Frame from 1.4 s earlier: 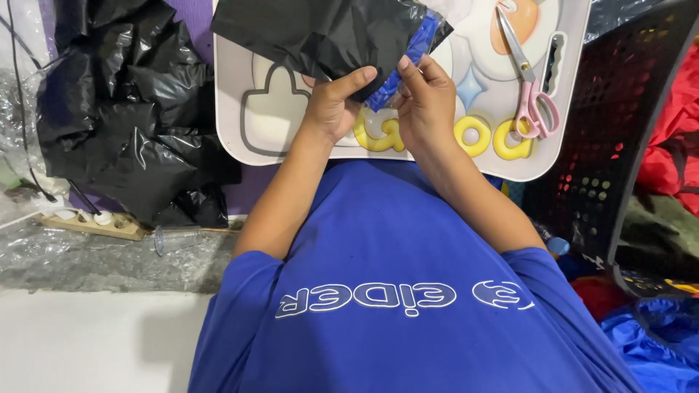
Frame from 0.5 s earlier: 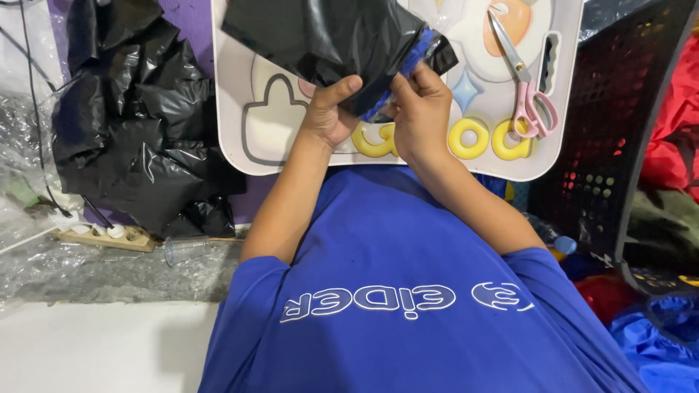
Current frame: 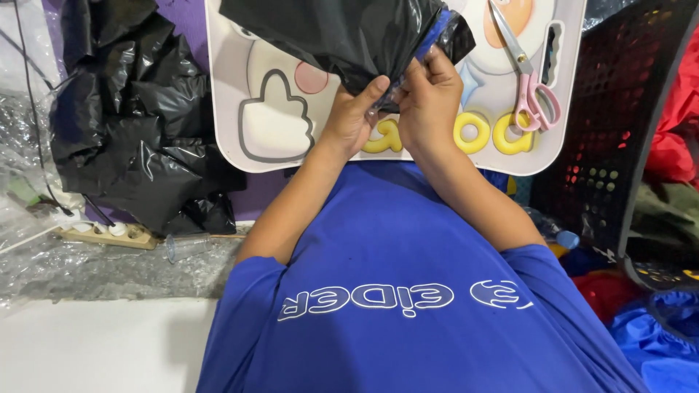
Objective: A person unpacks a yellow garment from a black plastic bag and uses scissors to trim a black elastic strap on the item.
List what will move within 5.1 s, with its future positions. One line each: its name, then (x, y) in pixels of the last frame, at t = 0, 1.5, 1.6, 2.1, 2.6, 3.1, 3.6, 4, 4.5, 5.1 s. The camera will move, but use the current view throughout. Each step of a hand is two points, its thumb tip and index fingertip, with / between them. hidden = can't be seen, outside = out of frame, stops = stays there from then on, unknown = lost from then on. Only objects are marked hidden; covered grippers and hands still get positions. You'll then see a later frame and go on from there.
black plastic mailer bag: (344, 35) (393, 36) (387, 39) (386, 44) (401, 41) (385, 98) (369, 75) (372, 67) (361, 52) (383, 73)
left hand: (382, 84)/(385, 71) (391, 82)/(387, 61) (361, 61)/(355, 33) (360, 57)/(351, 38) (402, 88)/(397, 64) (366, 100)/(374, 51) (305, 72)/(305, 38) (297, 68)/(299, 50) (305, 73)/(323, 60) (341, 46)/(349, 54)
right hand: (408, 57)/(407, 50) (416, 63)/(419, 50) (410, 71)/(412, 54) (398, 80)/(395, 62) (397, 79)/(387, 64) (418, 99)/(404, 89) (446, 101)/(449, 63) (447, 74)/(472, 21) (394, 105)/(405, 49) (419, 119)/(434, 49)

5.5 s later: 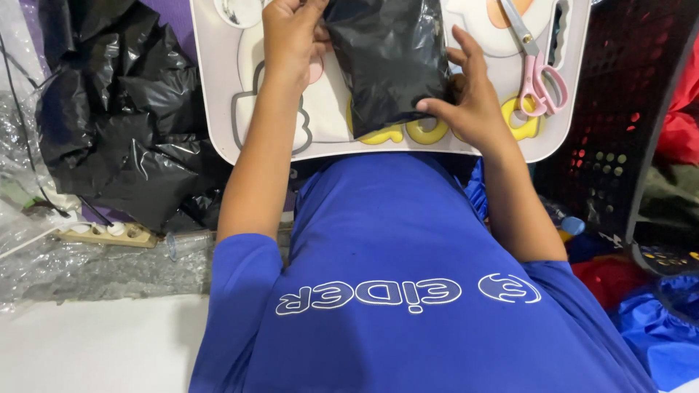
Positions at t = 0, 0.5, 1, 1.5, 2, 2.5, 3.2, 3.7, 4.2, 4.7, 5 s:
black plastic mailer bag: (388, 57) (378, 49) (377, 36) (376, 38) (377, 34) (372, 0) outside outside outside outside outside
left hand: outside/(329, 2) (339, 9)/outside (386, 60)/(377, 8) (384, 60)/(373, 9) (384, 63)/(373, 8) (387, 61)/outside (383, 53)/outside (374, 67)/(368, 13) (370, 57)/(368, 4) (364, 62)/(361, 4) (366, 84)/(355, 22)
right hand: (419, 109)/(456, 31) (407, 78)/(416, 25) (379, 79)/(379, 25) (380, 80)/(379, 25) (386, 75)/(381, 14) (381, 67)/(379, 10) (382, 68)/(372, 12) (376, 79)/(368, 27) (370, 76)/(365, 22) (367, 70)/(359, 14) (356, 86)/(356, 30)

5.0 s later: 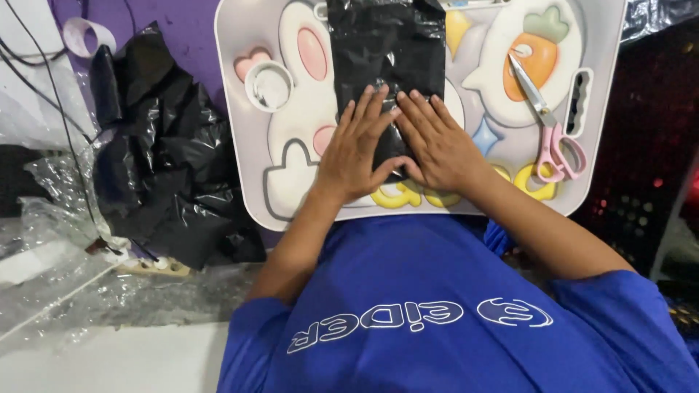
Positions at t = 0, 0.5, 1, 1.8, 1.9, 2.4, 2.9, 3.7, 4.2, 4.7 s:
black plastic mailer bag: (388, 74) (406, 90) (415, 117) (424, 81) (425, 80) (422, 90) (411, 96) (412, 93) (408, 105) (408, 103)
left hand: (407, 160)/(396, 107) (387, 179)/(392, 134) (391, 194)/(391, 133) (374, 102)/(366, 97) (375, 99)/(367, 93) (374, 97)/(366, 92) (391, 96)/(386, 64) (403, 88)/(394, 49) (400, 91)/(389, 79) (382, 98)/(374, 85)
right hand: (396, 159)/(395, 107) (415, 180)/(416, 112) (472, 153)/(452, 144) (468, 99)/(474, 99) (467, 99)/(475, 102) (456, 109)/(479, 87) (405, 118)/(409, 66) (403, 120)/(405, 69) (401, 126)/(401, 85) (421, 132)/(407, 103)

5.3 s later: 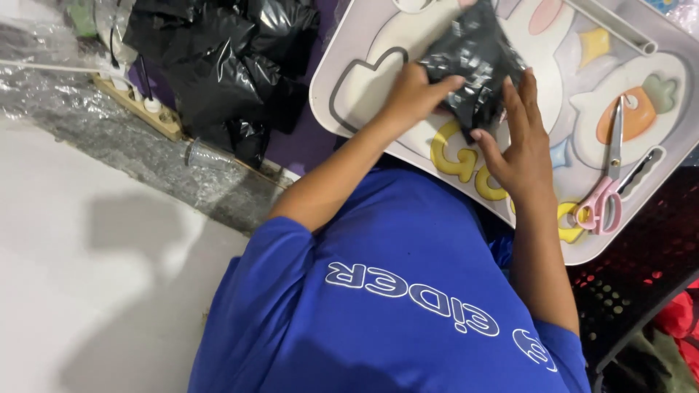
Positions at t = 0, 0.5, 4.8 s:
black plastic mailer bag: (475, 68) outside hidden
left hand: (454, 80)/(448, 86) (87, 40)/(81, 43) (483, 83)/outside
right hand: (474, 131)/(506, 82) (432, 153)/(445, 121) unknown

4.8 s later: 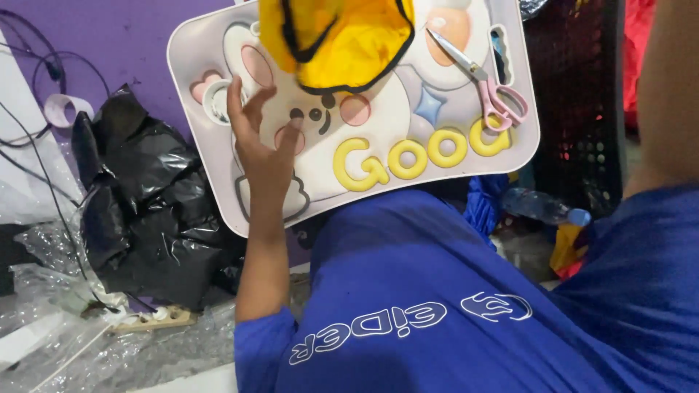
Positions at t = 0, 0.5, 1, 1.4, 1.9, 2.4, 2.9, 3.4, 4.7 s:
yellow garment with black elastic strap: hidden (272, 82) (318, 108) (322, 111) (326, 129) (333, 132) (330, 135) (317, 135) (313, 143)
left hand: (304, 122)/(239, 79) (109, 101)/(80, 87) (244, 119)/(231, 83) (271, 123)/(251, 85) (256, 127)/(259, 111) (319, 129)/(285, 104) (299, 128)/(270, 104) (313, 136)/(308, 129) (346, 169)/(321, 154)

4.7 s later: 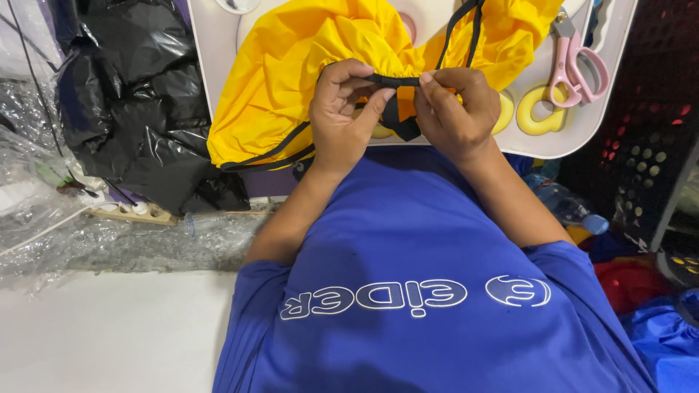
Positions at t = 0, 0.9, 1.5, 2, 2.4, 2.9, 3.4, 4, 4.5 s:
yellow garment with black elastic strap: (360, 55) (356, 64) (341, 71) (368, 83) (352, 64) (352, 67) (356, 61) (351, 63) (359, 58)
left hand: (390, 99)/(368, 71) (382, 92)/(387, 80) (397, 88)/(392, 83) (402, 60)/(396, 41) (390, 36)/(397, 3) (384, 50)/(390, 17) (388, 70)/(402, 26) (367, 63)/(410, 10) (386, 64)/(400, 4)
right hand: (424, 76)/(426, 76) (441, 78)/(430, 64) (414, 85)/(400, 78) (412, 49)/(419, 38) (423, 14)/outside (513, 2)/(500, 23) (465, 9)/(468, 21) (400, 39)/(419, 22) (516, 18)/(508, 24)

